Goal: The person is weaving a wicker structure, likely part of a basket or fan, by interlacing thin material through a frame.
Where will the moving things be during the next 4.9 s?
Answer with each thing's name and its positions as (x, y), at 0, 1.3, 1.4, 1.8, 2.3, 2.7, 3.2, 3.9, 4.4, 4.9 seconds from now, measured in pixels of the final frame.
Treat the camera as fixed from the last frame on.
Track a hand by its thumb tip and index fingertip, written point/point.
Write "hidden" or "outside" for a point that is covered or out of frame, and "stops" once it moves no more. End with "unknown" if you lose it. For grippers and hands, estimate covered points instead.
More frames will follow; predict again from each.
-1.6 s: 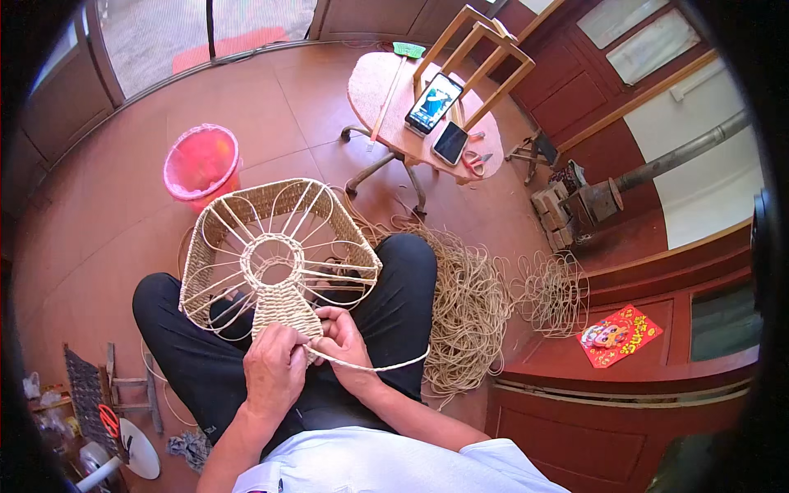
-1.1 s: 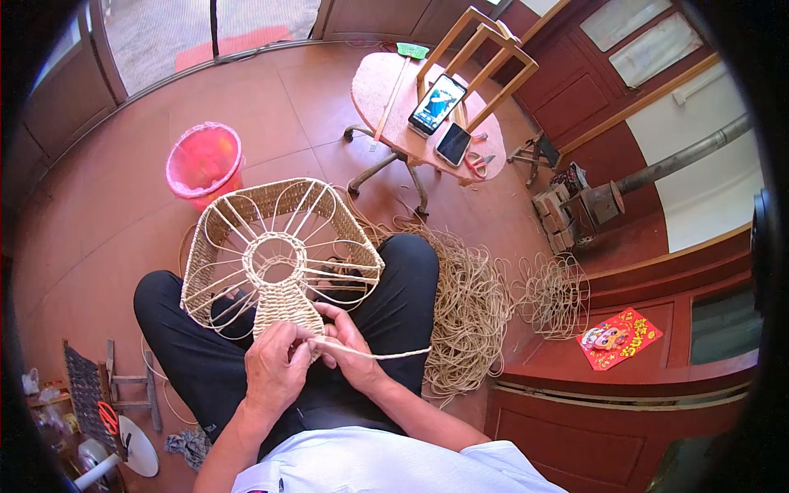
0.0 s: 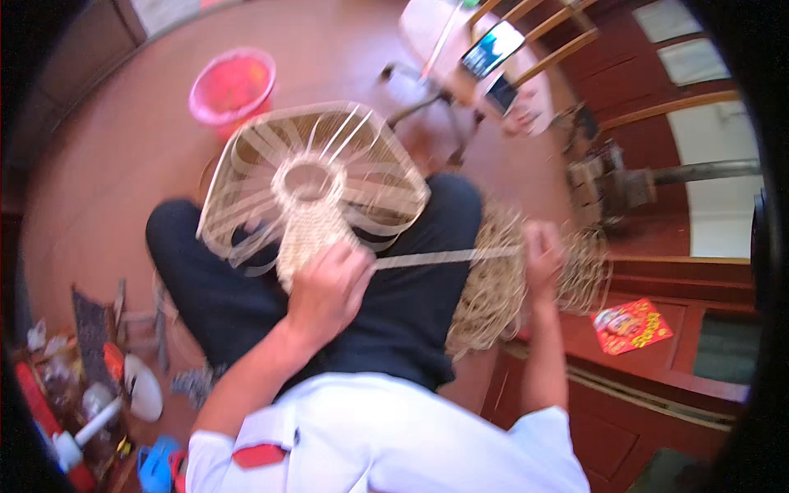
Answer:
twisted weaving cord strand: (450, 256) (368, 341) (370, 347) (362, 343) (376, 323) (371, 319) (370, 334) (370, 329) (374, 306) (374, 307)
left hand: (371, 269)/(365, 267) (326, 283)/(321, 278) (329, 282)/(325, 278) (323, 291)/(318, 284) (284, 274)/(285, 268) (309, 282)/(309, 275) (316, 289)/(314, 287) (319, 288)/(320, 279) (277, 286)/(273, 287) (316, 288)/(309, 282)
right hand: (531, 229)/(533, 227) (343, 272)/(343, 251) (342, 273)/(343, 252) (337, 273)/(335, 255) (345, 264)/(327, 261) (342, 267)/(331, 250) (333, 277)/(326, 256) stops

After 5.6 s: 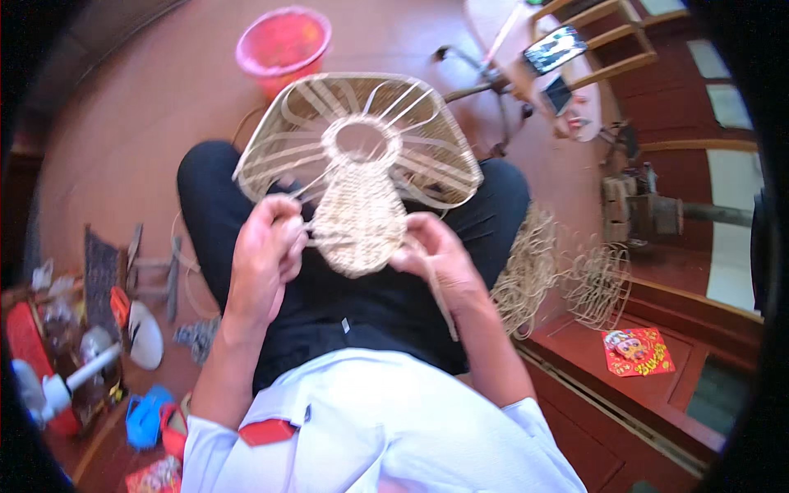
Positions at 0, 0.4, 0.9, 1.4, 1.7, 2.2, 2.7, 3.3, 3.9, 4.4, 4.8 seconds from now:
twisted weaving cord strand: (318, 238) (228, 243) (265, 272) (408, 301) (388, 300) (385, 290) (381, 285) (358, 290) (353, 296) (343, 309) (338, 304)
left hand: (297, 222)/(297, 211) (174, 218)/(179, 201) (274, 313)/(271, 311) (381, 330)/(388, 328) (312, 282)/(323, 280) (304, 238)/(317, 239) (327, 234)/(338, 217) (319, 252)/(315, 222) (321, 247)/(307, 210) (309, 243)/(306, 210) (316, 253)/(313, 233)
right hand: (391, 253)/(398, 226) (428, 250)/(433, 241) (286, 310)/(269, 279) (426, 213)/(397, 195) (406, 235)/(401, 224) (403, 245)/(403, 235) (401, 243)/(397, 234) (367, 249)/(369, 241) (362, 249)/(363, 241) (325, 246)/(329, 234) (305, 254)/(310, 240)

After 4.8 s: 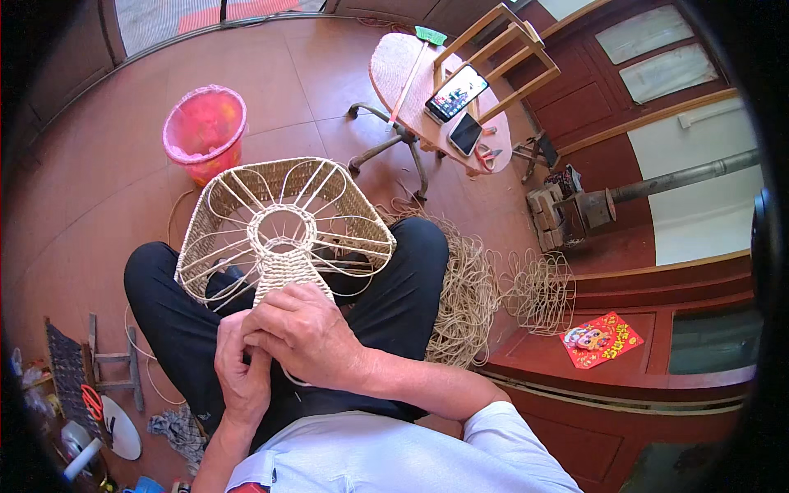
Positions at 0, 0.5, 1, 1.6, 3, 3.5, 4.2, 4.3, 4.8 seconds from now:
twisted weaving cord strand: (293, 380) (179, 347) (199, 358) (197, 376) (210, 403) (287, 381) (288, 375) stops
left hand: (264, 336)/(258, 318) (69, 331)/(77, 319) (249, 347)/(242, 324) (260, 331)/(264, 331) (264, 339)/(265, 331) (261, 343)/(262, 335) (264, 338)/(266, 330) stops
right hand: (255, 341)/(256, 328) (360, 282)/(357, 272) (310, 328)/(304, 307) (301, 339)/(294, 314) (296, 323)/(279, 311) (283, 332)/(266, 317) (288, 325)/(269, 308) (289, 323)/(269, 307) (286, 317)/(264, 308)

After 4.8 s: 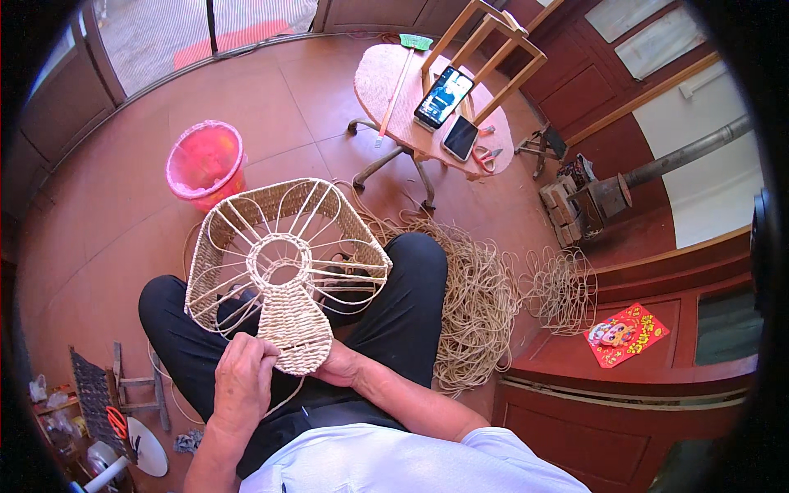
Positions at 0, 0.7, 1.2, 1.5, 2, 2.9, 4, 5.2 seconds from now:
twisted weaving cord strand: (290, 396) (287, 396) (287, 398) (275, 407) (177, 362) (193, 393) (293, 402) (286, 401)
left hand: (270, 360)/(270, 353) (268, 359)/(266, 354) (269, 366)/(262, 361) (251, 355)/(255, 362) (115, 348)/(127, 358) (252, 359)/(251, 353) (269, 360)/(270, 353) (269, 359)/(269, 354)
right hand: (293, 340)/(274, 332) (294, 339)/(273, 331) (297, 336)/(273, 333) (308, 320)/(278, 319) (263, 360)/(246, 350) (301, 345)/(289, 327) (291, 347)/(274, 326) (296, 335)/(275, 329)

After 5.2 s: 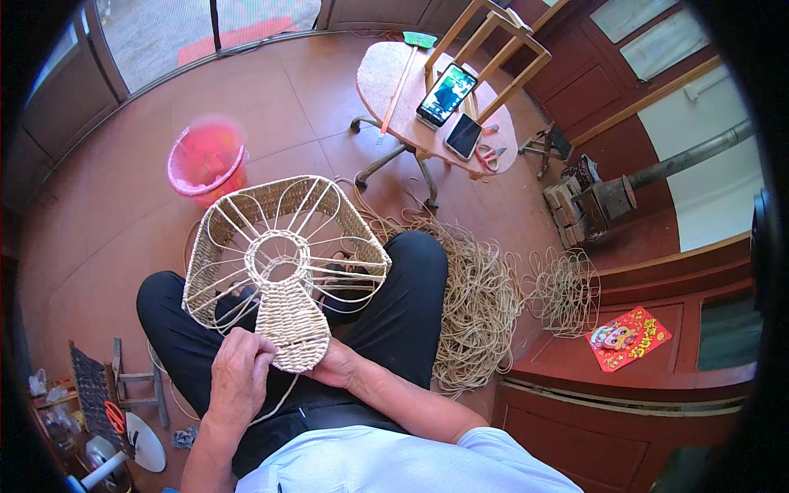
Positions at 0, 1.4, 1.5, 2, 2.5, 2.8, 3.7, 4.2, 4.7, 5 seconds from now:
twisted weaving cord strand: (282, 399) (275, 394) (274, 394) (264, 364) (201, 380) (184, 389) (283, 391) (297, 390) (299, 392) (292, 400)
left hand: (267, 357)/(267, 352) (264, 359)/(261, 352) (265, 361)/(261, 354) (273, 371)/(263, 364) (133, 360)/(141, 335) (102, 374)/(96, 333) (262, 357)/(259, 354) (279, 355)/(275, 353) (284, 352)/(281, 348) (289, 356)/(285, 350)
right hand: (294, 333)/(273, 327) (304, 351)/(292, 320) (301, 354)/(292, 325) (300, 361)/(291, 333) (305, 355)/(300, 324) (305, 350)/(301, 318) (304, 342)/(297, 321) (305, 346)/(300, 330) (306, 349)/(312, 321) (298, 355)/(302, 321)

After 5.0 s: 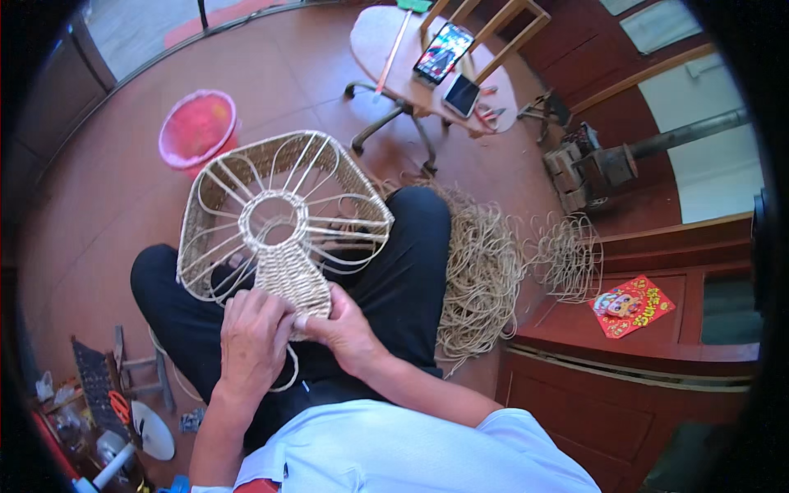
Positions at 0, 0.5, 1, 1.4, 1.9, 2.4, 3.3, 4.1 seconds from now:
twisted weaving cord strand: (295, 370) (276, 362) (258, 354) (244, 347) (246, 342) (358, 298) (410, 269) (432, 281)
left hand: (289, 320)/(284, 315) (312, 309)/(306, 302) (308, 315)/(314, 301) (304, 326)/(309, 311) (306, 319)/(309, 310) (306, 313)/(310, 306) (238, 302)/(238, 298) (301, 304)/(293, 299)
right hand: (299, 320)/(302, 285) (300, 316)/(302, 280) (309, 321)/(311, 282) (330, 318)/(315, 299) (321, 309)/(311, 300) (388, 297)/(380, 296) (463, 269)/(458, 267) (365, 279)/(352, 283)

